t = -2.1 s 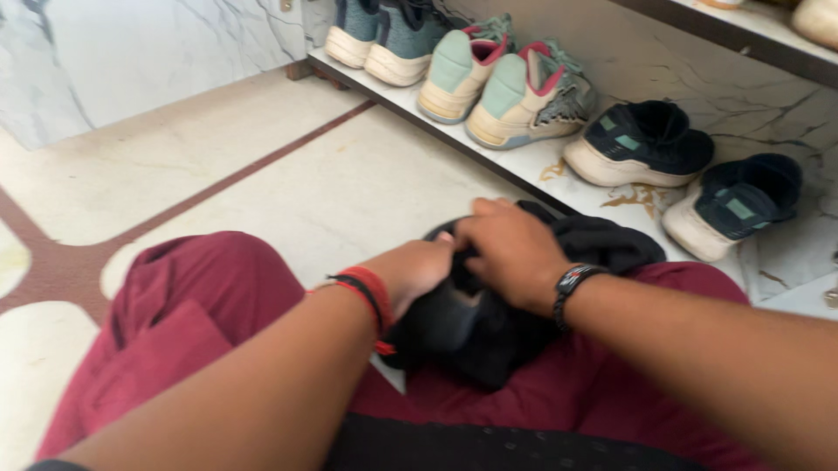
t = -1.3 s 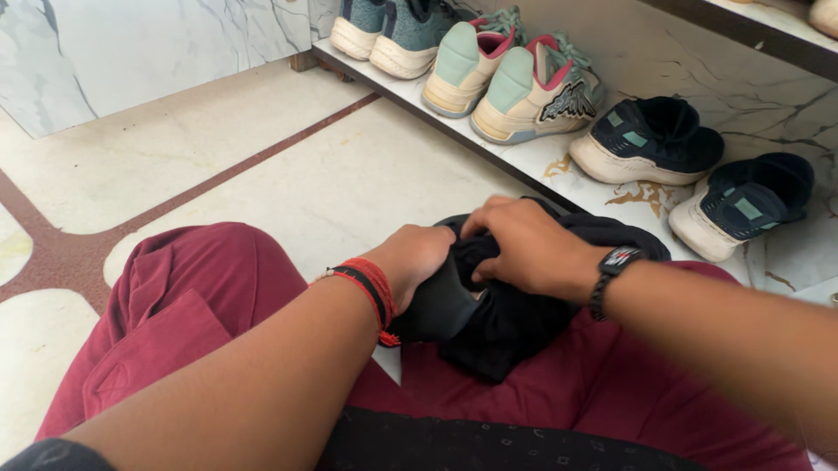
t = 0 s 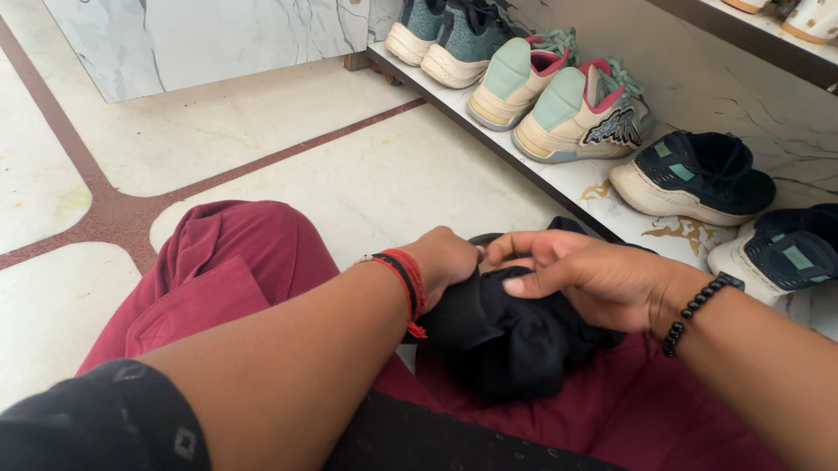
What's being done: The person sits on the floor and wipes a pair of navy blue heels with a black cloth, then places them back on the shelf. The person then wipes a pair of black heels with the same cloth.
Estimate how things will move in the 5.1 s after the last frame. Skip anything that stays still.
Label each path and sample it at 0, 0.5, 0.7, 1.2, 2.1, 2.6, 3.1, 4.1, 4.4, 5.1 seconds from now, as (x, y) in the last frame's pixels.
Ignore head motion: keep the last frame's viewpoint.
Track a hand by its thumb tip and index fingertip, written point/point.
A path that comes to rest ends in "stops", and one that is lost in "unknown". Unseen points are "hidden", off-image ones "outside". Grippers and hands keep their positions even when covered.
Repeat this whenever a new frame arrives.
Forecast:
black block-heel shoe: (458, 304) (457, 294) (454, 295) (464, 270) (441, 236) (479, 256) (449, 258) (460, 254) (505, 259) (455, 249)
black cloth: (530, 327) (547, 327) (541, 327) (542, 306) (525, 285) (568, 258) (533, 271) (539, 280) (587, 247) (532, 267)
left hand: (479, 247)/(465, 260) (475, 249)/(460, 254) (467, 243)/(459, 254) (456, 239)/(472, 252) (431, 207)/(471, 229) (500, 224)/(512, 241) (444, 213)/(460, 231) (475, 211)/(501, 229) (505, 234)/(520, 257) (453, 190)/(473, 219)
right hand: (506, 285)/(485, 263) (490, 339)/(476, 276) (501, 329)/(473, 257) (528, 258)/(517, 200) (500, 257)/(499, 217) (579, 163)/(579, 143) (498, 238)/(507, 200) (523, 240)/(536, 204) (586, 167)/(603, 137) (515, 249)/(514, 208)

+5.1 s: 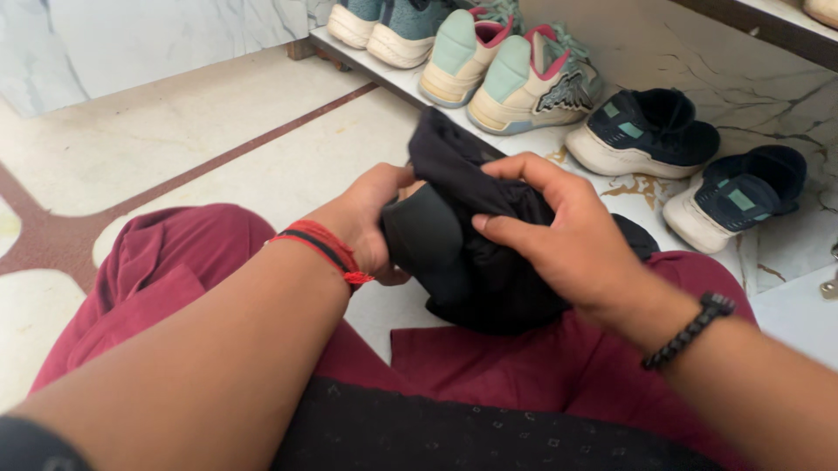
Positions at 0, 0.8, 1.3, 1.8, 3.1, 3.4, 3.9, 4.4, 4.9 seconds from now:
black block-heel shoe: (423, 233) (419, 218) (470, 230) (421, 262) (450, 240) (455, 262) (443, 237) (411, 203) (348, 161)
black cloth: (498, 242) (496, 235) (568, 214) (504, 272) (504, 238) (513, 270) (508, 243) (508, 248) (483, 266)
left hand: (414, 172)/(437, 200) (423, 132)/(465, 171) (470, 213)/(475, 235) (444, 228)/(439, 238) (428, 213)/(450, 218) (445, 219)/(458, 235) (425, 231)/(441, 240) (394, 213)/(410, 212) (362, 153)/(381, 159)
right hand: (478, 226)/(473, 183) (481, 215)/(474, 168) (566, 127)/(568, 88) (505, 226)/(481, 196) (507, 233)/(470, 196) (546, 266)/(502, 239) (510, 214)/(490, 182) (544, 227)/(523, 185) (486, 279)/(477, 222)

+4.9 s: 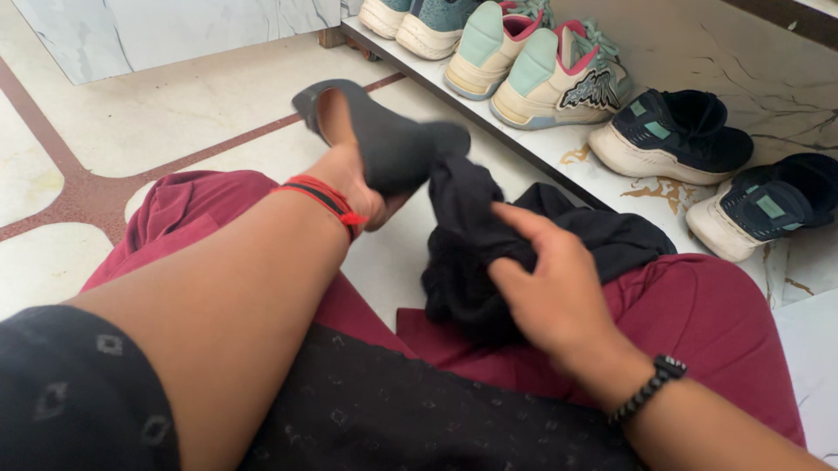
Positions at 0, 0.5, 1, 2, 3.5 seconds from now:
black block-heel shoe: (380, 137) (433, 145) (462, 161) (469, 187) (453, 169)
black cloth: (504, 249) (492, 233) (515, 253) (551, 225) (526, 236)
left hand: (394, 131)/(412, 139) (458, 149)/(475, 158) (471, 167)/(485, 174) (457, 168)/(476, 198) (439, 152)/(482, 167)
right hand: (506, 261)/(503, 204) (489, 161)/(519, 106) (525, 179)/(498, 180) (594, 159)/(606, 133) (506, 205)/(539, 162)

